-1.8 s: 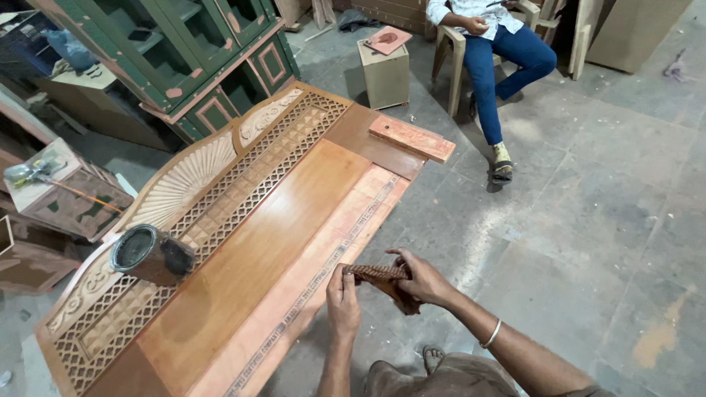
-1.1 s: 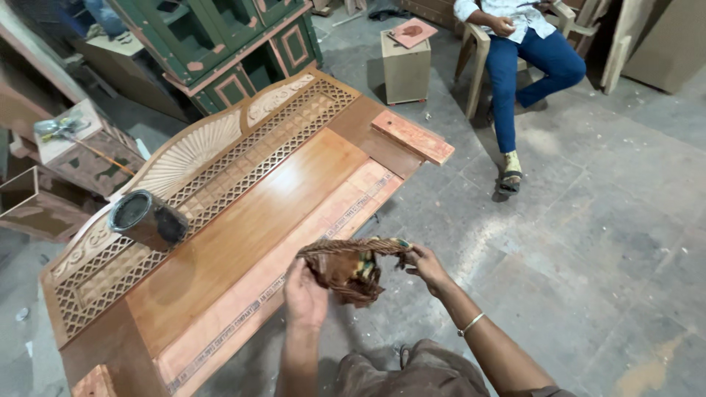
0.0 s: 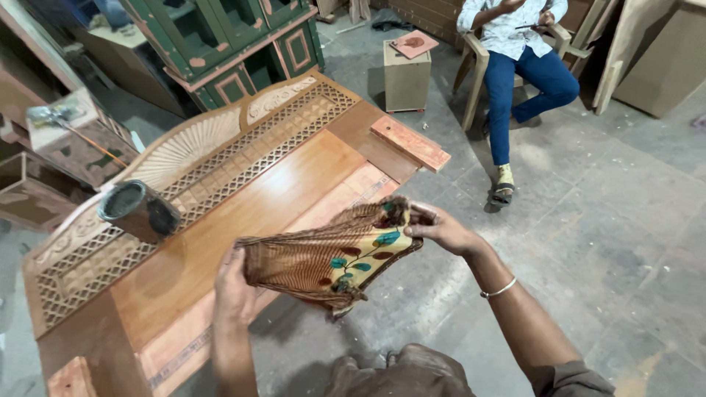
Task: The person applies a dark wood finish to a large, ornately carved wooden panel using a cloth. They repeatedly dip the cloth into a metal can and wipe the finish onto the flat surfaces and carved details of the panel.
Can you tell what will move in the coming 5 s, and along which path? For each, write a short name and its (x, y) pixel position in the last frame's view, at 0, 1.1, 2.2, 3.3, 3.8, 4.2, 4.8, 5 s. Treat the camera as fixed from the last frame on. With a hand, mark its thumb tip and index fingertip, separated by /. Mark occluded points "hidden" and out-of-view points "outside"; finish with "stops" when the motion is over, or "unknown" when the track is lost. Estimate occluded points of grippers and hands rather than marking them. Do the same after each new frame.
brown patterned cloth: (331, 260) (342, 265) (348, 265) (358, 285) (364, 288) (367, 286) (352, 283) (342, 279)
left hand: (240, 246)/(252, 239) (240, 271)/(259, 264) (326, 295)/(350, 291) (314, 300)/(322, 304) (352, 280)/(358, 273) (325, 288)/(320, 286) (337, 272)/(337, 267) (323, 281)/(323, 279)
right hand: (404, 234)/(391, 208) (418, 218)/(413, 185) (320, 292)/(324, 226) (350, 272)/(347, 271) (398, 266)/(385, 281) (371, 261)/(363, 263) (361, 264)/(355, 253) (338, 264)/(334, 247)

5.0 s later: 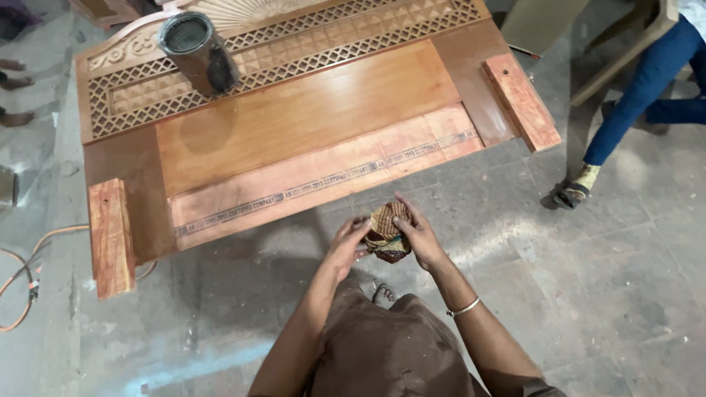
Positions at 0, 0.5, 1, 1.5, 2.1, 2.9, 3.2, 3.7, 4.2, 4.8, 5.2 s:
brown patterned cloth: (389, 232) (334, 192) (280, 125) (254, 103) (268, 78) hidden hidden (365, 64) (366, 71) (353, 68) (366, 63)
open metal can: (199, 54) (199, 54) (199, 54) (202, 55) (230, 55) (337, 86) (355, 85) (365, 87) (360, 80) stops
left hand: (369, 225)/(368, 220) (315, 190)/(305, 182) (263, 132)/(265, 132) (190, 61)/(171, 55) (216, 60)/(193, 46) (317, 83)/(314, 56) (337, 83)/(333, 56) (346, 89)/(337, 70) (343, 66)/(333, 67) (313, 146)/(318, 150) (292, 174)/(293, 173)
right hand: (394, 218)/(394, 195) (335, 180)/(335, 171) (287, 111)/(279, 118) (259, 94)/(262, 93) (266, 71)/(278, 69) (347, 106)/(348, 106) (354, 106)/(357, 104) (358, 59)/(371, 59) (366, 59)/(362, 68) (348, 71)/(353, 67) (369, 54)/(372, 45)

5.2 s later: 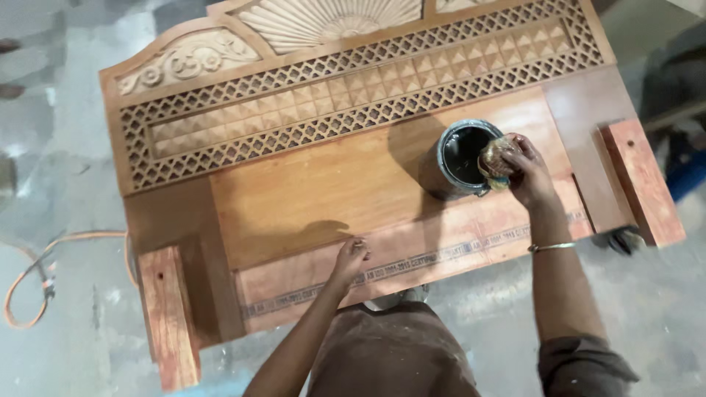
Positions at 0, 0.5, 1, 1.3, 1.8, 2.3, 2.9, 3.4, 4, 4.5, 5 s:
brown patterned cloth: (499, 160) (531, 205) (565, 214) (575, 222) (585, 202) (577, 185) (578, 185) (595, 229) (545, 183) (544, 191) (334, 249)
left hand: (368, 249)/(368, 245) (418, 266)/(417, 260) (494, 239)/(500, 223) (518, 216)/(525, 199) (520, 216)/(525, 195) (519, 216)/(523, 196) (519, 214)/(522, 195) (522, 213)/(525, 193) (514, 212)/(519, 194) (391, 256)/(384, 242) (317, 275)/(305, 262)
right hand: (509, 153)/(508, 136) (553, 182)/(532, 183) (559, 221)/(568, 204) (561, 231)/(568, 217) (574, 212)/(583, 194) (572, 193)/(581, 183) (570, 189)/(578, 184) (590, 243)/(598, 229) (536, 191)/(544, 185) (542, 194)/(540, 185) (320, 263)/(316, 248)

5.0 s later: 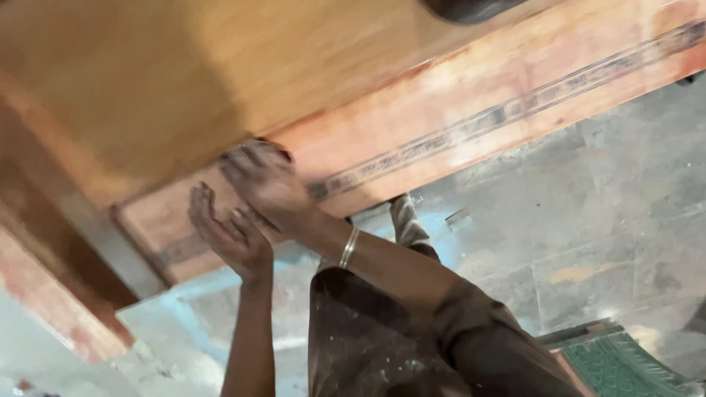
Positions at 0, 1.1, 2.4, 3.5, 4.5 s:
brown patterned cloth: (265, 152) (149, 208) (124, 222) (394, 66) outside
left hand: (237, 209)/(207, 191) (77, 297)/(42, 295) (74, 300)/(47, 289) (147, 259)/(110, 253) (506, 110)/(490, 71)
right hand: (244, 182)/(230, 156) (167, 217)/(130, 202) (146, 224)/(107, 214) (398, 97)/(383, 79) outside

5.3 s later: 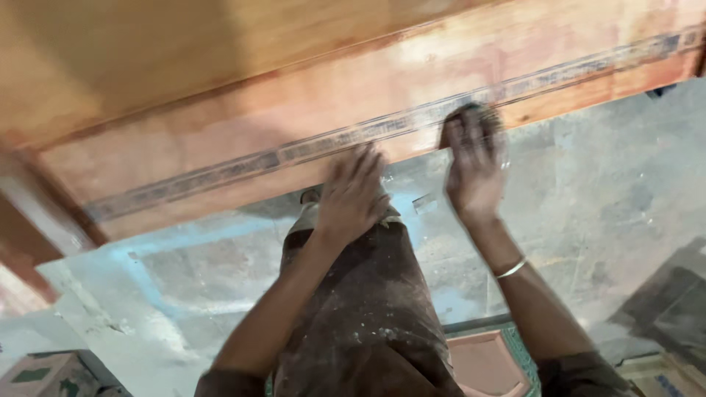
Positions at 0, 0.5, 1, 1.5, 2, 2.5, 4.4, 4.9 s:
brown patterned cloth: (468, 119) (158, 216) (175, 203) (97, 192) (541, 74) (533, 43) outside outside
left hand: (388, 194)/(378, 157) (122, 296)/(68, 297) (3, 261)/outside (11, 253)/outside (157, 244)/(106, 236) (240, 218)/(210, 200) (419, 162)/(400, 125) (434, 159)/(417, 119)
right hand: (461, 157)/(454, 123) (155, 252)/(123, 232) (203, 231)/(168, 224) (133, 214)/(89, 206) (539, 99)/(543, 57) (530, 74)/(530, 32) outside outside

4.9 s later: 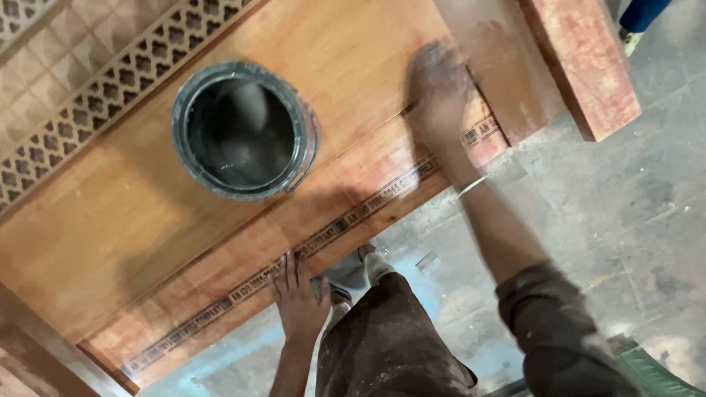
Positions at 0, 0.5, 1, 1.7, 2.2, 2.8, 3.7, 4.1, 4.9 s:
brown patterned cloth: (435, 60) (494, 41) (419, 95) (79, 343) (93, 378) outside (291, 350) (345, 319) (327, 258)
open metal can: (247, 131) (247, 131) (247, 131) (247, 131) (247, 131) (247, 131) (247, 131) (247, 131) (279, 113)
left hand: (324, 276)/(300, 253) (309, 277)/(288, 253) (279, 328)/(266, 309) outside outside outside (268, 324)/(265, 309) (270, 236)/(263, 211) (252, 161)/(216, 139)
right hand: (427, 100)/(429, 52) (499, 67)/(497, 28) (413, 116)/(409, 88) (98, 350)/(73, 348) (108, 378)/(97, 384) outside (296, 365)/(282, 333) (343, 343)/(339, 288) (334, 256)/(321, 220)

